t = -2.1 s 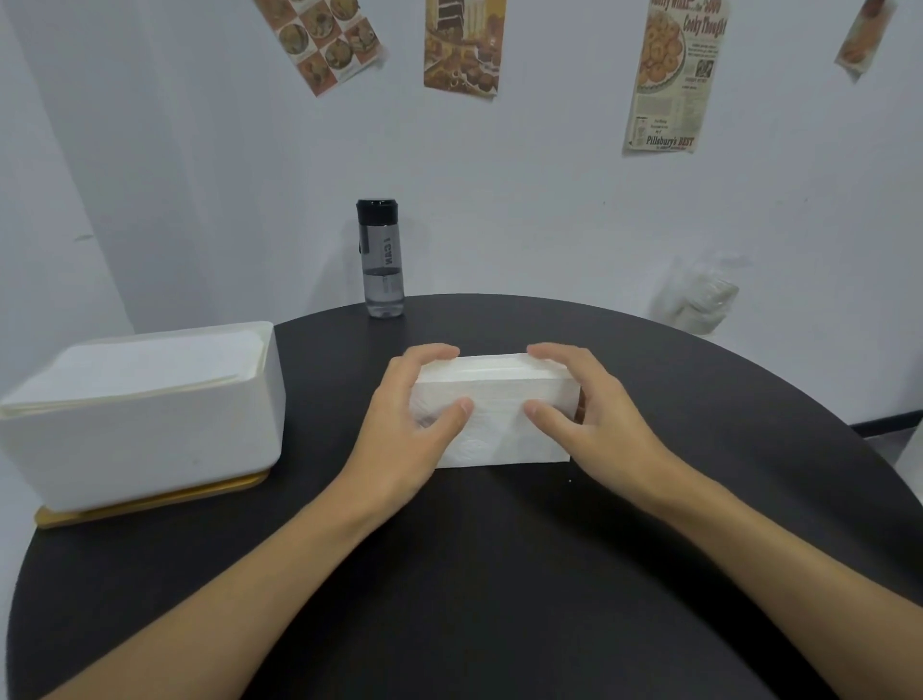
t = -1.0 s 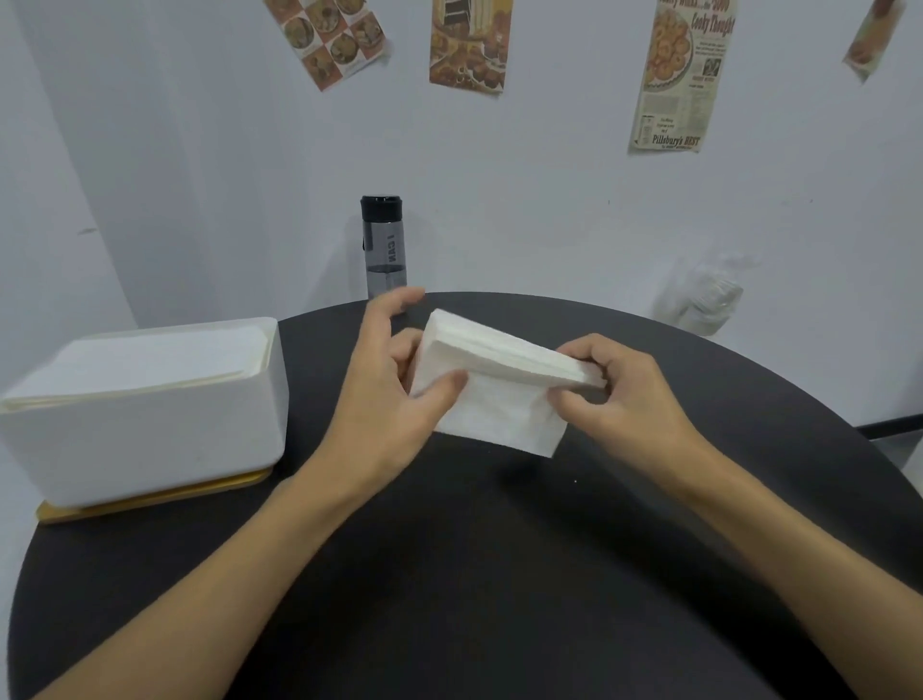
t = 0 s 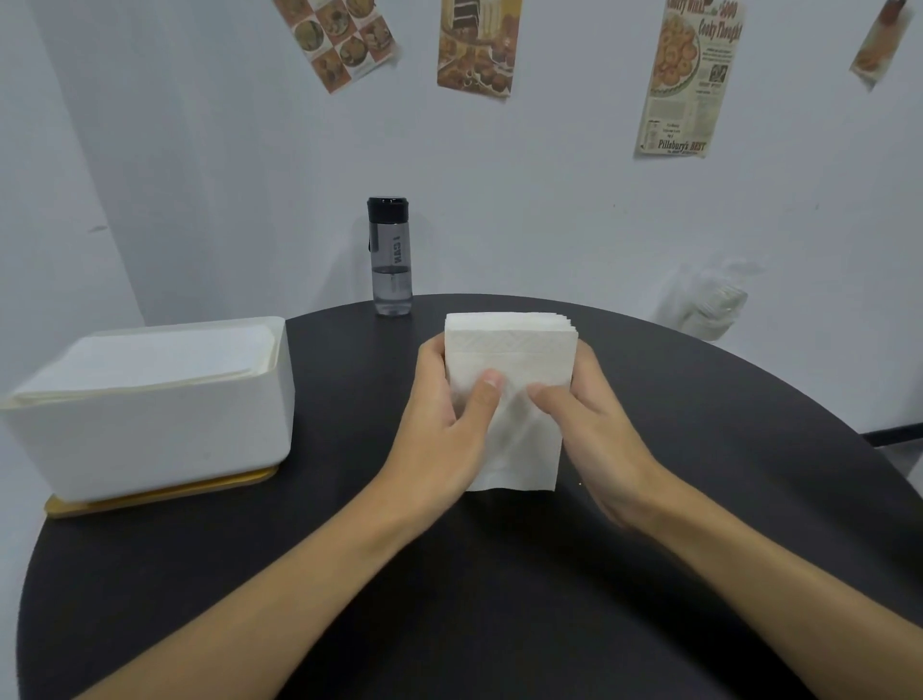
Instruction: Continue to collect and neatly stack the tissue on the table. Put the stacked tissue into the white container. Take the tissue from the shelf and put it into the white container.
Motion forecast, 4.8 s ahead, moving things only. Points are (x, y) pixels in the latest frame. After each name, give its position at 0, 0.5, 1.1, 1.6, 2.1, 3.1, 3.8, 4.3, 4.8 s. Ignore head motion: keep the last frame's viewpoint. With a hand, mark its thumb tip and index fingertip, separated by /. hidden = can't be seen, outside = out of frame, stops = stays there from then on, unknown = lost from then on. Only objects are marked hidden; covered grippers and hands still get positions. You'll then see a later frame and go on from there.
stack of white tissues: (511, 400) (503, 404) (307, 307) (240, 325) (247, 347) (385, 327) (489, 368) (438, 343) (438, 343)
white plastic container: (159, 420) (159, 420) (159, 420) (159, 420) (159, 420) (342, 397) (481, 441) (473, 424) (473, 424)
left hand: (490, 369)/(475, 328) (473, 362)/(474, 348) (141, 275)/(104, 232) (45, 324)/(28, 312) (73, 329)/(60, 324) (252, 336)/(255, 272) (451, 378)/(448, 345) (649, 435)/(628, 402) outside
right hand: (530, 389)/(529, 330) (523, 386)/(522, 367) (320, 296)/(331, 276) (228, 306)/(253, 288) (234, 330)/(271, 316) (399, 337)/(387, 332) (537, 392)/(531, 360) (704, 482)/(694, 432) outside

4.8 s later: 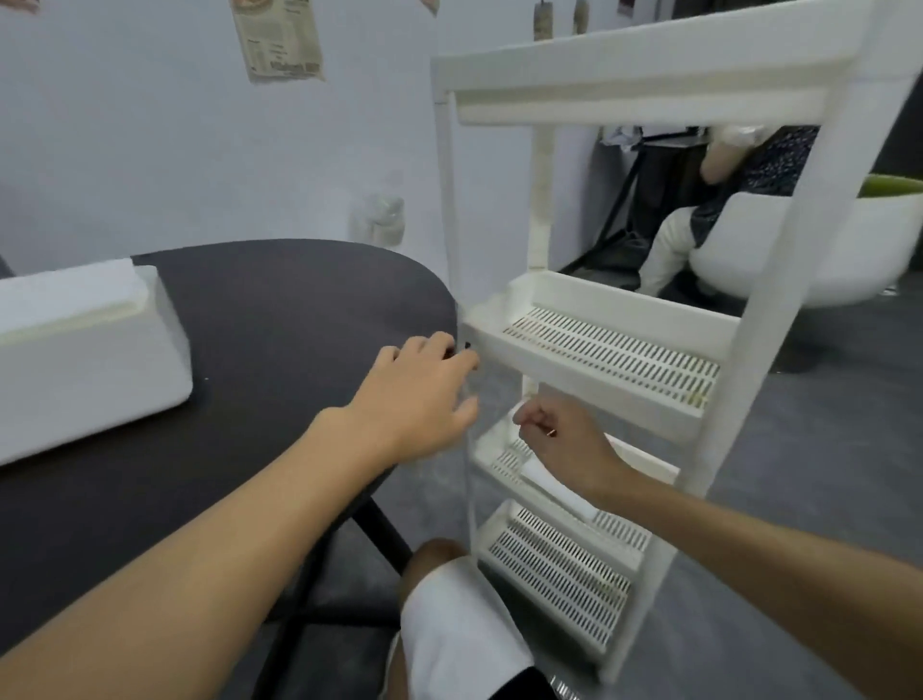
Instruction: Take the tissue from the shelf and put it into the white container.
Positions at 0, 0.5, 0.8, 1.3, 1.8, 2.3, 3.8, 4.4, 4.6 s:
single white tissue: (557, 485) (557, 485) (557, 485) (564, 471) (561, 474) (533, 446) outside outside outside
left hand: (476, 390)/(474, 359) (533, 479)/(524, 460) (515, 468)/(500, 454) (518, 480)/(496, 459) (517, 477)/(496, 458) (528, 431)/(513, 410) outside outside outside
right hand: (528, 431)/(513, 429) (568, 481)/(566, 481) (535, 465)/(543, 457) (546, 467)/(566, 446) (552, 465)/(563, 451) (551, 438)/(541, 436) (84, 201)/(65, 206) (48, 274)/(54, 274) (42, 308)/(56, 298)

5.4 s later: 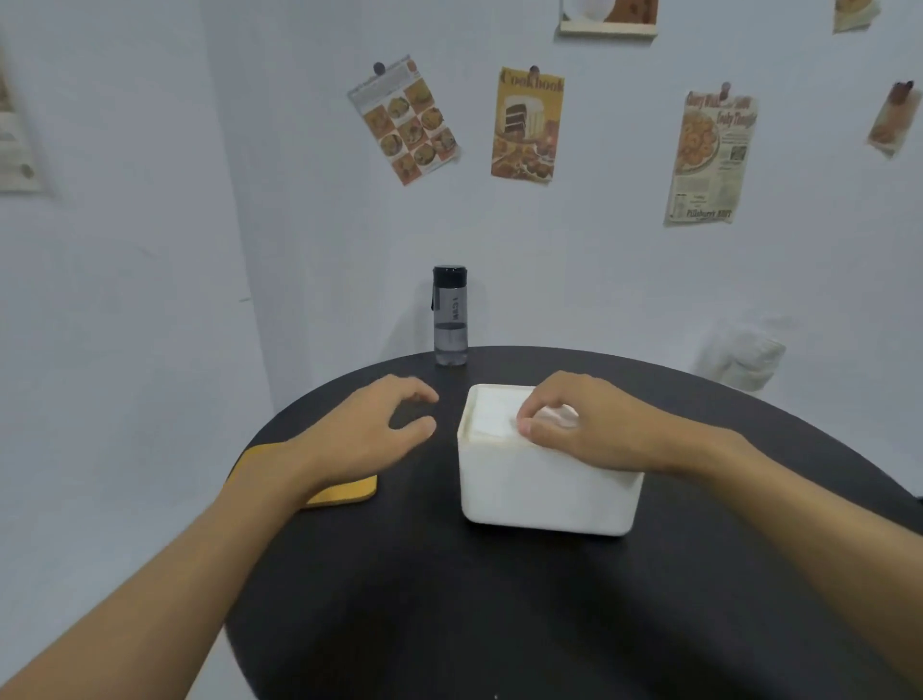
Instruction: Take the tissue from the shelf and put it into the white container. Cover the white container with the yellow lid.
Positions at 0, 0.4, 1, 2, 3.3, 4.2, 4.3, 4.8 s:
yellow slotted lid: (314, 479) (302, 472) (305, 464) (597, 389) (563, 411) (572, 419) stops
single white tissue: (531, 413) (529, 418) (528, 414) hidden (547, 413) (561, 416) (548, 418) (549, 410)
left hand: (436, 419)/(443, 398) (364, 508)/(362, 473) (375, 477)/(360, 455) (592, 380)/(583, 384) (533, 410)/(524, 382) (536, 391)/(518, 421) (554, 418)/(535, 411) (558, 431)/(490, 369)
right hand: (518, 419)/(512, 424) (511, 426)/(499, 421) (516, 430)/(510, 414) (617, 386)/(628, 370) (625, 410)/(614, 410) (590, 412)/(618, 382) (584, 418)/(615, 392) (572, 400)/(585, 407)

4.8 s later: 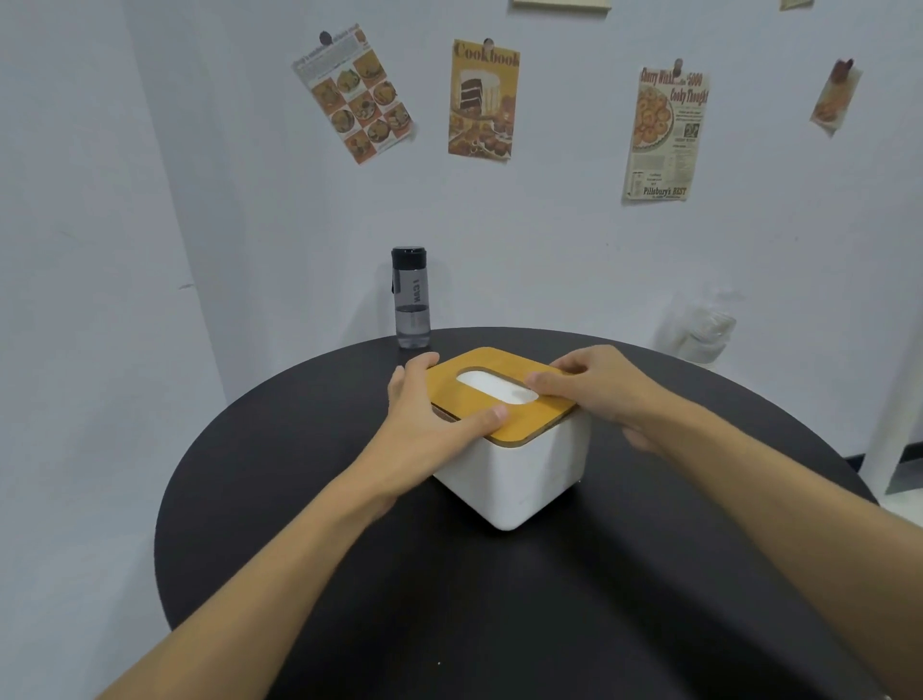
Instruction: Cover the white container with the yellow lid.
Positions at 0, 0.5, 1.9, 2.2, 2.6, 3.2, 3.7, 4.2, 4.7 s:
white plastic container: (508, 456) (506, 455) (493, 469) (497, 468) (493, 467) (484, 462) stops
yellow slotted lid: (499, 391) (496, 391) (497, 398) (488, 403) (479, 404) (471, 401) stops
single white tissue: (498, 387) (493, 387) (504, 392) (492, 396) (483, 400) (470, 399) stops
left hand: (503, 407)/(439, 348) (500, 413)/(459, 361) (548, 418)/(517, 417) (517, 442)/(506, 414) (487, 446)/(482, 410) (457, 434)/(413, 364) (451, 426)/(426, 352) (475, 422)/(471, 392) (483, 425)/(458, 366)
right hand: (519, 376)/(534, 382) (517, 387)/(539, 373) (545, 401)/(540, 353) (542, 394)/(539, 368) (553, 394)/(550, 394) (541, 393)/(531, 370) (537, 388)/(528, 373) (503, 414)/(479, 366) (510, 418)/(484, 375)

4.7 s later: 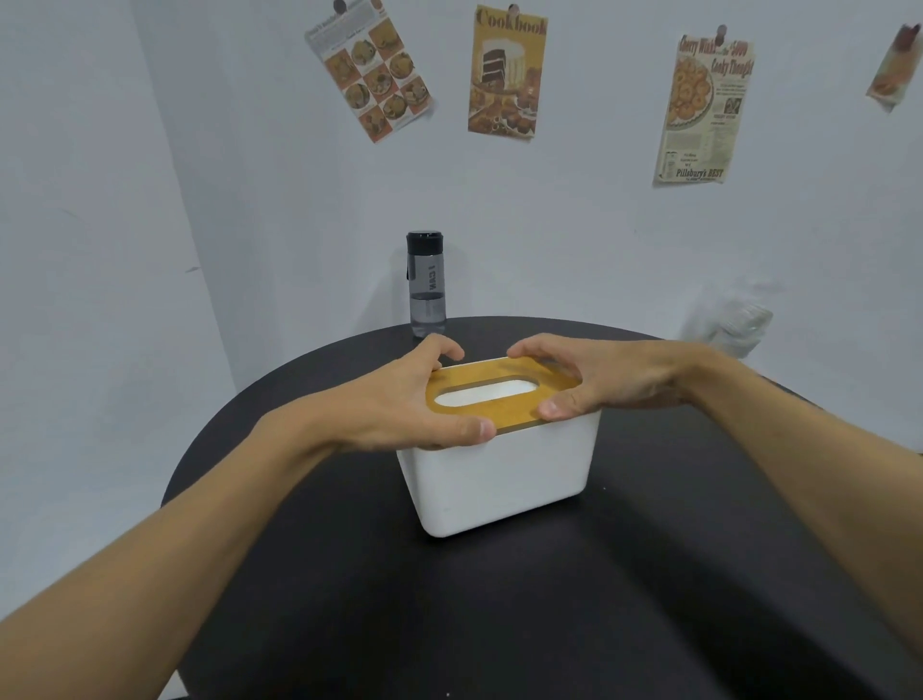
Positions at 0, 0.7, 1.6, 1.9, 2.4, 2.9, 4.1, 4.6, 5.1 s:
left hand: (501, 427)/(475, 361) (502, 434)/(491, 412) (500, 438)/(493, 426) (495, 434)/(493, 427) (491, 431)/(494, 417) (493, 445)/(486, 404) (464, 423)/(431, 334) (443, 426)/(427, 364) (438, 430)/(450, 380)
right hand: (532, 420)/(503, 370) (523, 425)/(504, 409) (519, 428)/(505, 409) (517, 425)/(498, 407) (517, 422)/(510, 404) (530, 445)/(497, 352) (548, 440)/(554, 343) (554, 434)/(526, 379) (557, 425)/(534, 376)

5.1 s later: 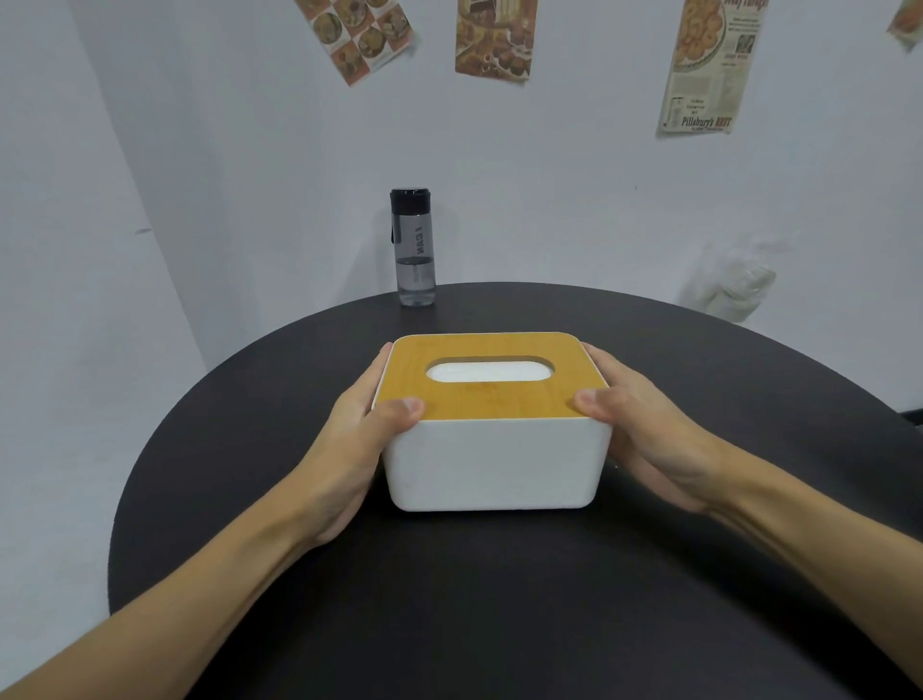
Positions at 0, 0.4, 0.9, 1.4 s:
white plastic container: (493, 445) (486, 439) (488, 434) (493, 408)
yellow slotted lid: (490, 375) (484, 370) (486, 365) (490, 346)
single white tissue: (490, 371) (484, 367) (485, 364) (488, 344)
left hand: (431, 411)/(443, 352) (424, 402)/(400, 324) (443, 380)/(419, 323) (465, 406)/(423, 327)
right hand: (569, 402)/(538, 346) (556, 388)/(537, 343) (558, 367)/(537, 330) (533, 396)/(561, 324)

